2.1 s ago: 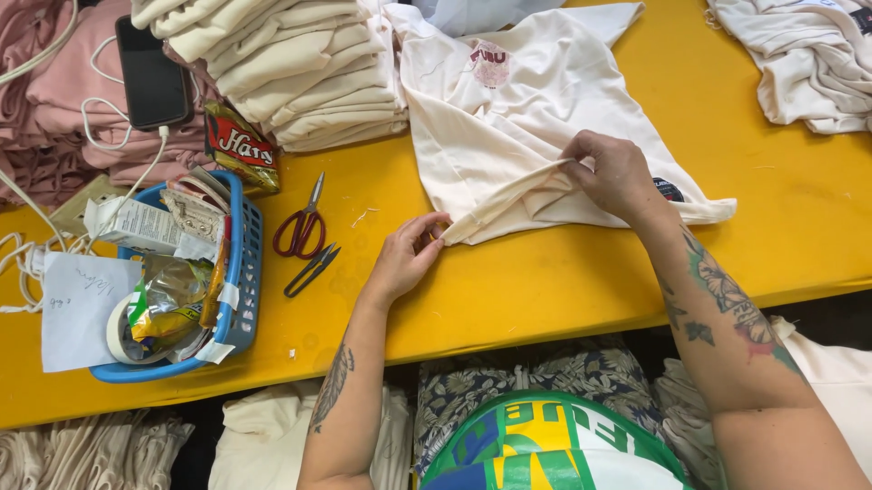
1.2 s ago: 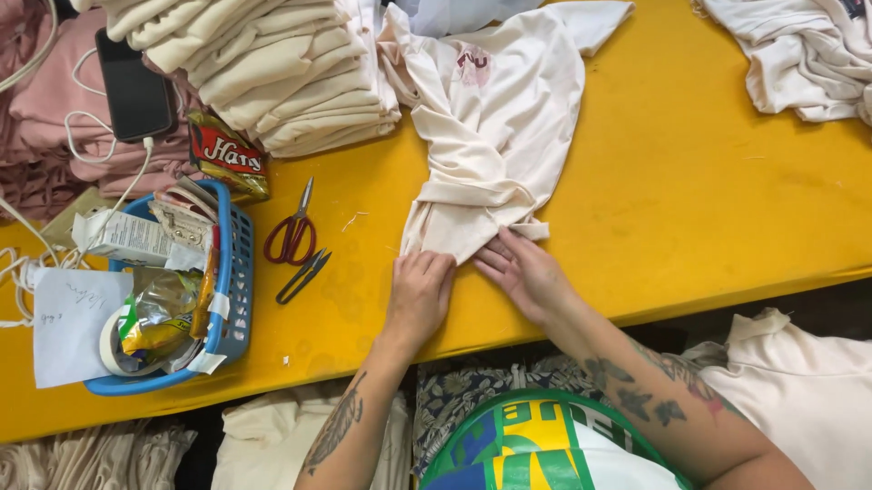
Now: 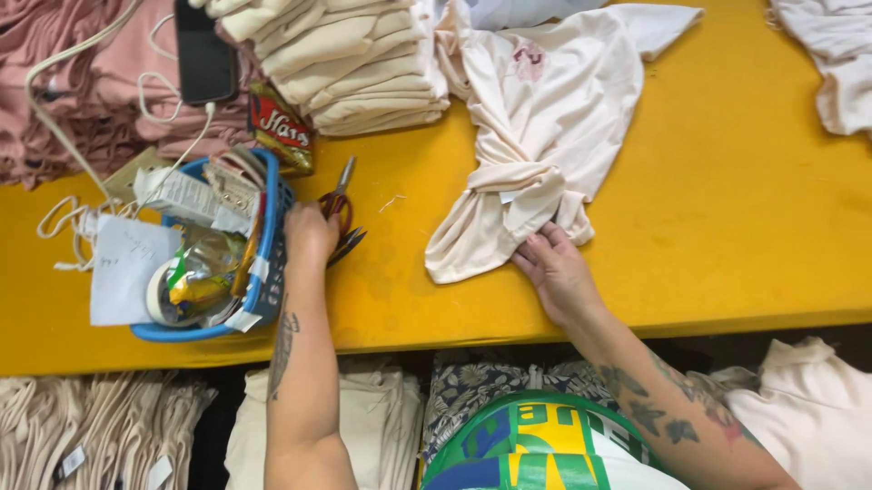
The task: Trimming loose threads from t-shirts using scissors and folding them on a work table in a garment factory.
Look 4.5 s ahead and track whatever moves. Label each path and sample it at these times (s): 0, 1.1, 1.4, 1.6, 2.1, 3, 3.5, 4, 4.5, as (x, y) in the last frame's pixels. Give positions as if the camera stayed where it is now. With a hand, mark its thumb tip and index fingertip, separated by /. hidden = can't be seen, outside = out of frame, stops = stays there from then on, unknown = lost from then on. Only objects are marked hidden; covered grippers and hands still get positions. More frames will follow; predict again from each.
red-handled scissors: (337, 201) (462, 259) (462, 262) (463, 260) (464, 260) (465, 259) (475, 251) stops
left hand: (335, 216)/(321, 211) (444, 289)/(450, 249) (443, 291)/(450, 251) (443, 291)/(450, 249) (446, 290)/(452, 249) (440, 285)/(447, 251) (454, 279)/(462, 239) (455, 278)/(463, 237) (455, 281)/(465, 244)
right hand: (527, 235)/(530, 216) (516, 243)/(534, 211) (510, 243)/(519, 214) (512, 243)/(514, 222) (520, 235)/(516, 224) (533, 224)/(534, 214) (526, 232)/(533, 219) stops

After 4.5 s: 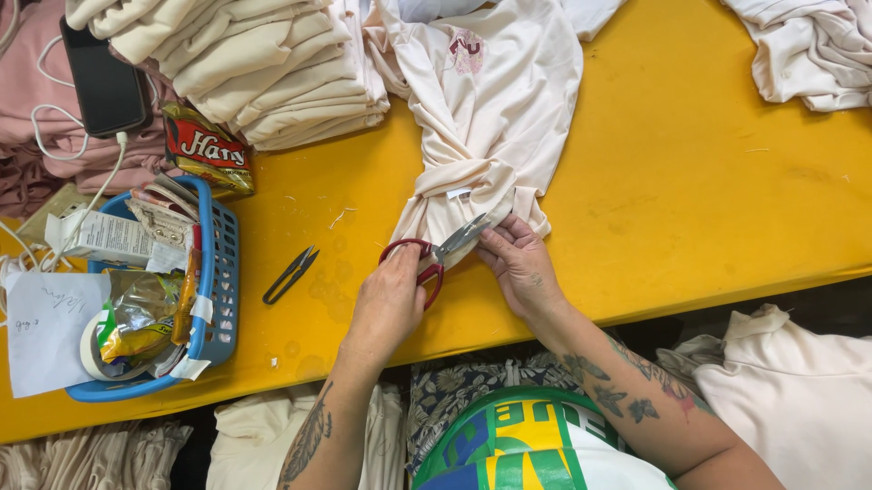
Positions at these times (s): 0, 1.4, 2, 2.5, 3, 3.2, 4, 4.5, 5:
cream FUBU t-shirt: (486, 125) (442, 127) (425, 189) (405, 184) (409, 182) (411, 179) (417, 178) (422, 188) (422, 185)
red-handled scissors: (433, 256) (282, 238) (378, 224) (362, 235) (362, 235) (362, 235) (362, 235) (375, 225) (406, 213)
left hand: (414, 289)/(420, 249) (304, 254)/(289, 234) (375, 225)/(360, 215) (444, 228)/(436, 206) (425, 218)/(425, 226) (440, 212)/(437, 214) (457, 205)/(454, 203) (368, 253)/(348, 223) (408, 248)/(402, 208)
right hand: (481, 230)/(485, 213) (482, 233)/(480, 220) (543, 144)/(545, 140) (452, 192)/(461, 152) (510, 133)/(496, 134) (512, 153)/(490, 163) (530, 141)/(501, 129) (502, 167)/(531, 139) (500, 169)/(518, 137)

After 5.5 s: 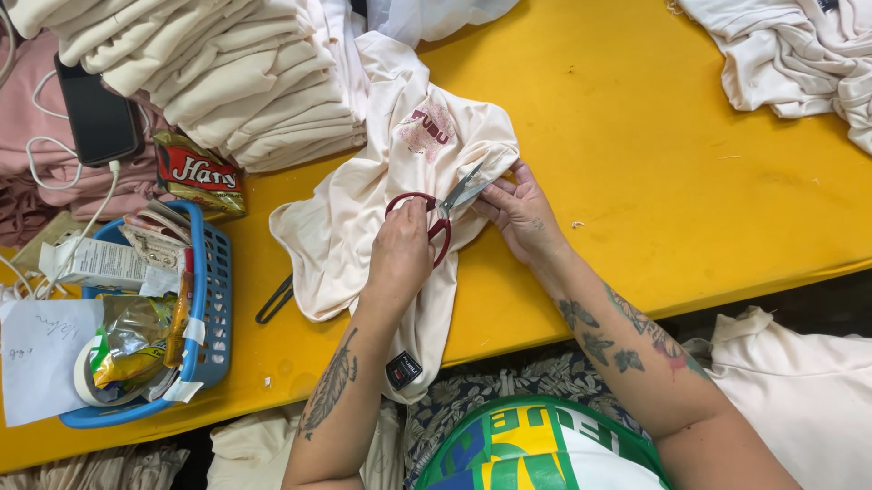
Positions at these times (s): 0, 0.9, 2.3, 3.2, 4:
cream FUBU t-shirt: (406, 191) (407, 186) (498, 176) (478, 181) (487, 172)
red-handled scissors: (439, 211) (431, 212) (240, 249) stops
left hand: (418, 246)/(421, 212) (406, 240)/(414, 211) (315, 208)/(303, 192) (378, 196)/(379, 189) (150, 317)/(156, 323)
right hand: (482, 185)/(495, 154) (477, 189)/(493, 152) (511, 96)/(515, 75) (388, 170)/(385, 160) (391, 172)/(401, 154)

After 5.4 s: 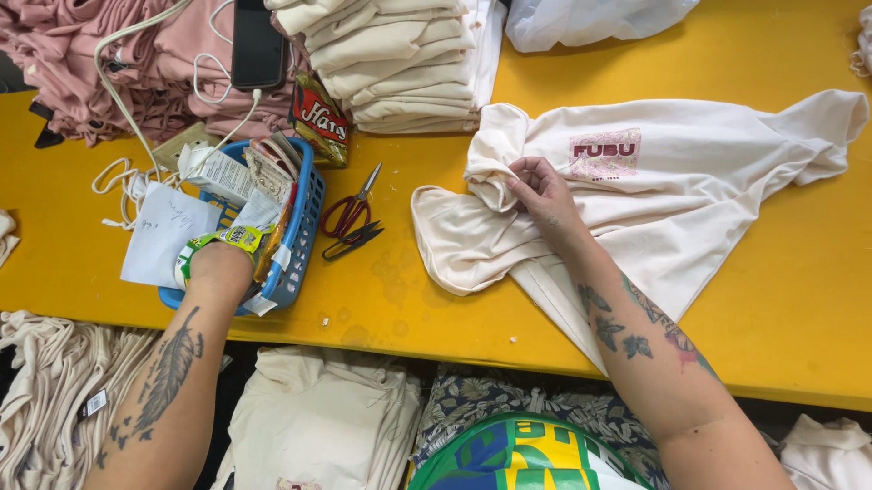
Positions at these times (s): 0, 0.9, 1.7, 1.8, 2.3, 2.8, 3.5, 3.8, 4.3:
left hand: (234, 263)/(233, 268) (232, 262)/(239, 255) (233, 243)/(232, 241) (235, 243)/(232, 241) (376, 269)/(401, 271) (530, 441)/(551, 420) (494, 390)/(483, 379) (496, 388)/(489, 403) (474, 488)/(645, 412)

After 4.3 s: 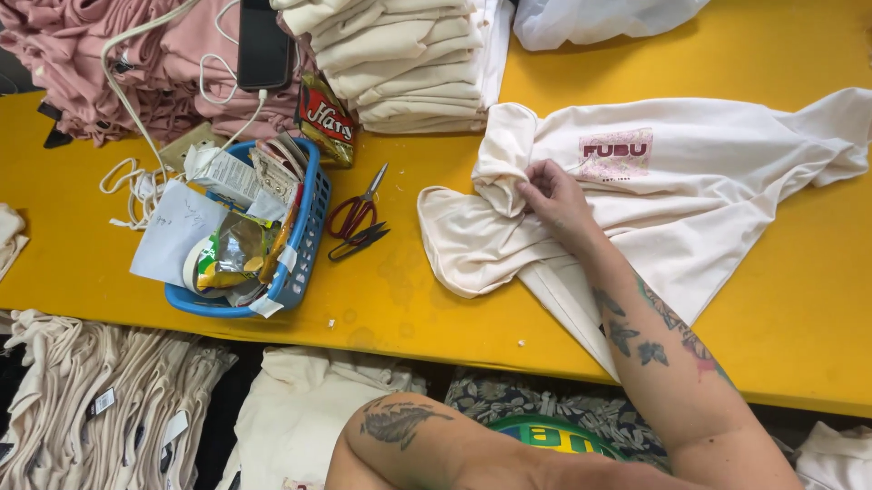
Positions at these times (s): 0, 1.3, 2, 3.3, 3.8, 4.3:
left hand: (461, 483)/(631, 413) (483, 176)/(466, 152) (482, 175)/(465, 153) (464, 174)/(460, 155) (441, 199)/(439, 179) (375, 224)/(364, 218)
right hand: (519, 182)/(524, 177) (504, 203)/(513, 190) (513, 200)/(516, 194) (528, 171)/(515, 180) (534, 164)/(535, 152) (510, 179)/(512, 157)

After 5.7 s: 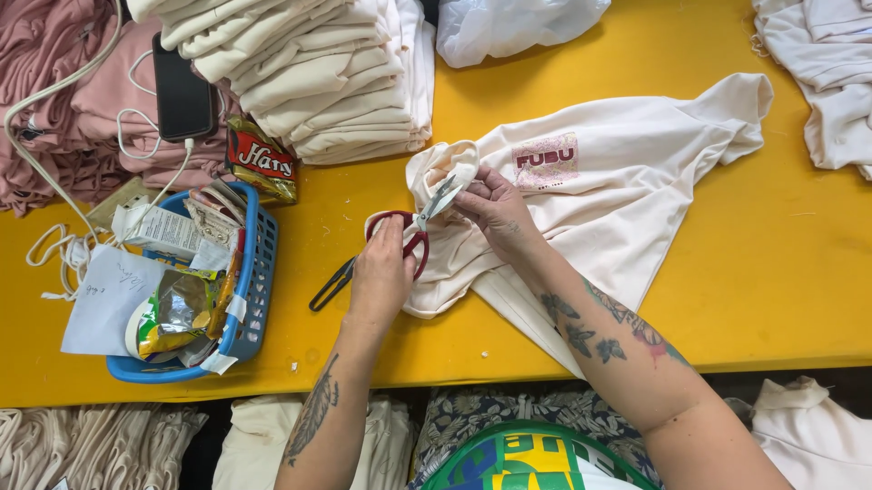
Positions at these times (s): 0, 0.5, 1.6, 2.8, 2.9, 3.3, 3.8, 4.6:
cream FUBU t-shirt: (572, 207) (572, 205) (571, 206) (573, 202) (570, 204) (578, 204) (577, 206) (541, 132)
red-handled scissors: (414, 226) (408, 223) (413, 226) (320, 234) (318, 243) stops
left hand: (408, 256)/(401, 217) (401, 258)/(395, 215) (399, 261)/(395, 222) (322, 250)/(304, 231) (351, 230)/(336, 211) (422, 188)/(408, 160) (408, 201)/(397, 158) (200, 97)/(221, 62)
right hand: (450, 193)/(457, 167) (459, 184)/(462, 162) (450, 191)/(456, 165) (447, 197)/(446, 182) (450, 192)/(445, 180) (484, 174)/(487, 160) (489, 173)/(482, 146) unknown

